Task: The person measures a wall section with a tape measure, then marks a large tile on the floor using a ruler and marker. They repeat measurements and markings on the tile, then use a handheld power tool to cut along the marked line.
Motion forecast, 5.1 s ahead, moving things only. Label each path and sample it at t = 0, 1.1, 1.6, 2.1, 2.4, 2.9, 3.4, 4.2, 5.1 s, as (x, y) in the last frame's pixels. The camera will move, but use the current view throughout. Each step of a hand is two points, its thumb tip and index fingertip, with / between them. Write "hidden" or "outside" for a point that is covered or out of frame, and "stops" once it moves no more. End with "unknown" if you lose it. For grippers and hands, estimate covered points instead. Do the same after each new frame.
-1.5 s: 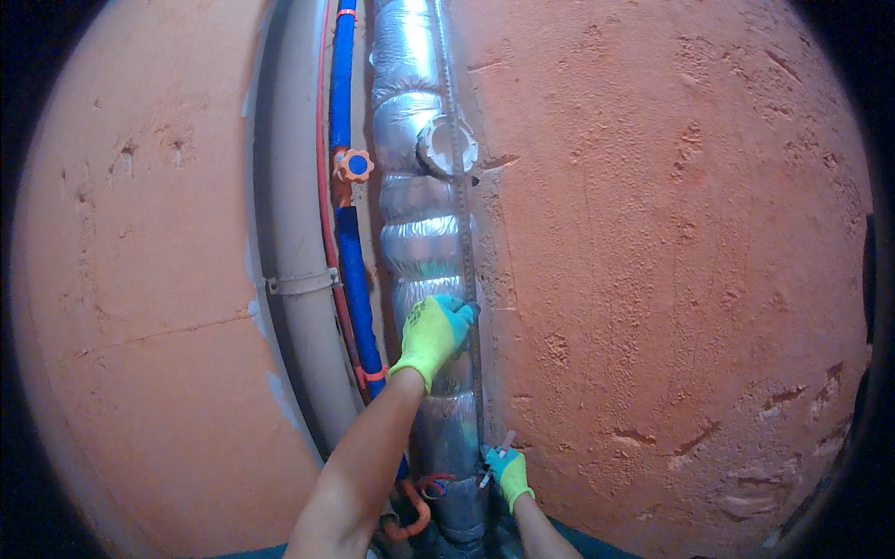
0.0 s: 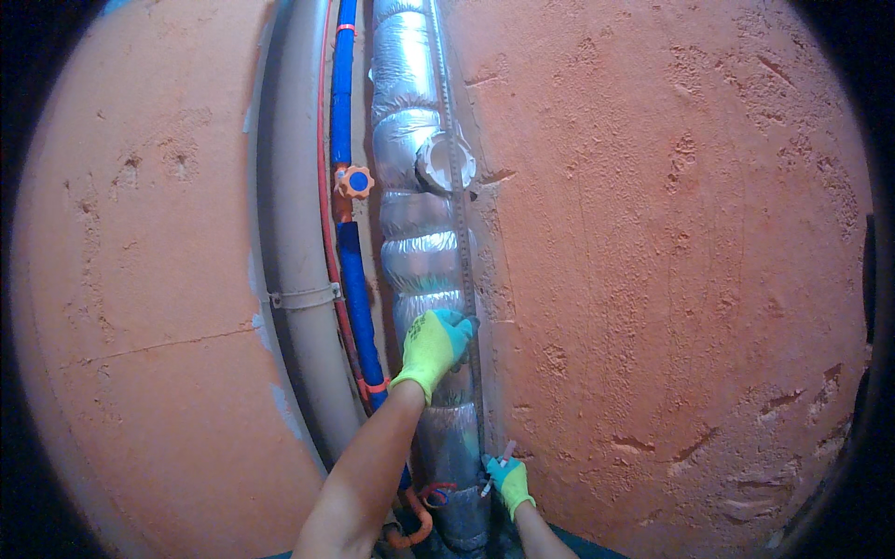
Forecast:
flexible metal measuring strip: (466, 273) (466, 275) (467, 277) (590, 278) (546, 343) outside (173, 479) (287, 276) (262, 253)
pink marker pen: (502, 461) (502, 460) (504, 463) (576, 538) outside outside outside outside outside
left hand: (472, 322)/(463, 336) (469, 323)/(463, 335) (471, 327)/(460, 334) (533, 375)/(524, 386) (500, 467)/(502, 475) outside (310, 526)/(303, 525) (231, 273)/(259, 282) (235, 252)/(254, 256)
right hand: (486, 459)/(487, 471) (486, 459)/(487, 472) (486, 460)/(488, 471) (536, 520)/(537, 531) outside outside outside outside outside

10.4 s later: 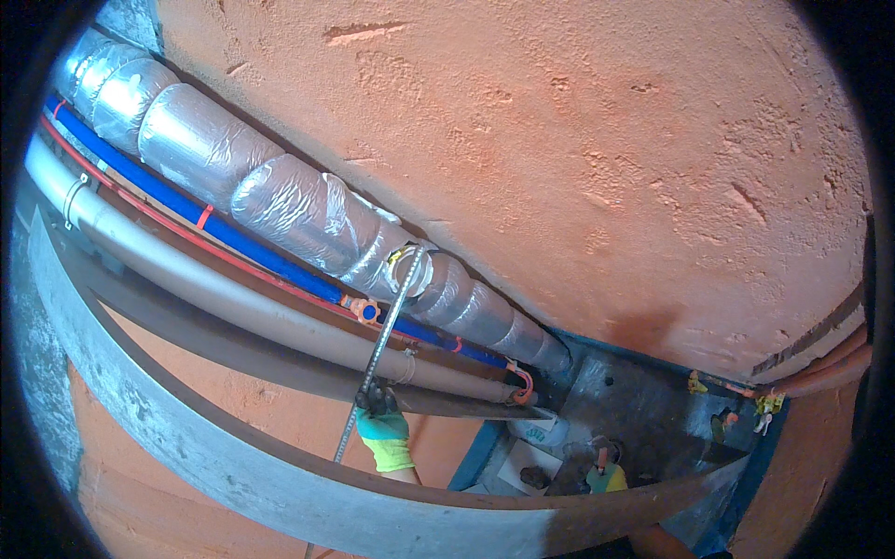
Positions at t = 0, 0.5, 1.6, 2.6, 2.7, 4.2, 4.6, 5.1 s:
flexible metal measuring strip: (365, 384) (365, 384) (364, 384) (365, 387) (364, 388) (365, 379) (368, 381) (382, 358)
left hand: (357, 397)/(363, 384) (358, 398)/(362, 385) (359, 397)/(361, 384) (359, 398)/(363, 386) (360, 398)/(365, 385) (353, 398)/(359, 387) (367, 391)/(370, 379) (377, 364)/(384, 355)

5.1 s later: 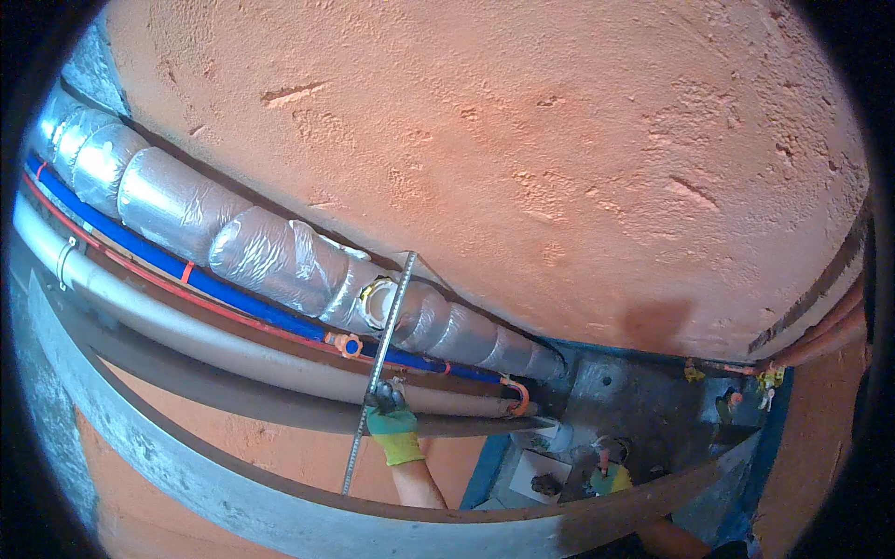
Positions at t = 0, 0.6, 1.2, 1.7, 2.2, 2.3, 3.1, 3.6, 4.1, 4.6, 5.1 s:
flexible metal measuring strip: (372, 389) (372, 390) (488, 472) (570, 513) outside outside hidden hidden hidden hidden hidden
left hand: (367, 394)/(373, 385) (366, 396)/(372, 386) (429, 480)/(437, 472) (557, 529)/(556, 517) outside outside unknown
right hand: (597, 471)/(597, 473) (598, 471)/(598, 471) (628, 494)/(629, 492) outside unknown

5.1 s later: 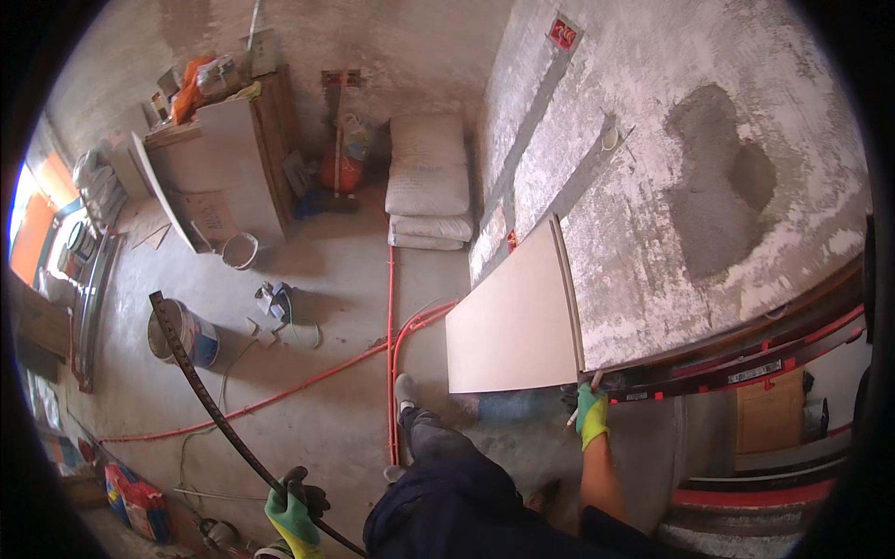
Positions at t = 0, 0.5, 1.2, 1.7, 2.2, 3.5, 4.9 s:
flexible metal measuring strip: (259, 468) (285, 344) (333, 282) (400, 240) (326, 295) (35, 234) (111, 388)
pink marker pen: (592, 387) (576, 406) (506, 377) (491, 345) (525, 338) (102, 159) (180, 237)
large beige rectangular tile: (515, 328) (509, 323) (476, 300) (473, 294) (472, 301) (60, 245) (90, 276)
left hand: (289, 478)/(300, 474) (305, 360)/(316, 365) (335, 293)/(345, 302) (400, 249)/(409, 258) (333, 298)/(340, 309) (50, 249)/(53, 256) (93, 353)/(96, 349)
right hand: (583, 383)/(577, 390) (564, 401)/(562, 414) (503, 369)/(509, 381) (484, 335)/(495, 350) (511, 354)/(524, 352) (98, 185)/(109, 172) (170, 238)/(173, 250)

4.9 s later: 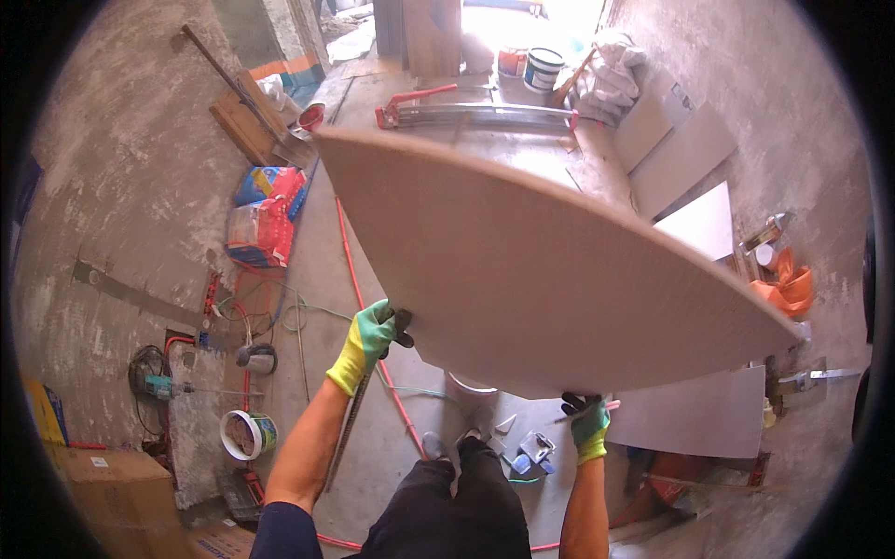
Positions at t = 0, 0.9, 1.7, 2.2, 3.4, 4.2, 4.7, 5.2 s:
flexible metal measuring strip: (357, 398) (401, 397) (417, 325) (413, 327) (353, 444) outside outside outside
pink marker pen: (607, 407) (577, 391) (539, 383) (543, 388) outside outside outside outside
large beige rectangular tile: (538, 279) (499, 327) (487, 343) (487, 333) (478, 402) hidden hidden hidden
left hand: (401, 312)/(412, 305) (430, 318)/(427, 334) (428, 338)/(421, 349) (417, 337)/(407, 349) (338, 472)/(353, 464) outside outside outside
right hand: (607, 392)/(590, 379) (577, 373)/(562, 380) (533, 379)/(532, 389) (537, 385)/(535, 393) outside outside outside outside

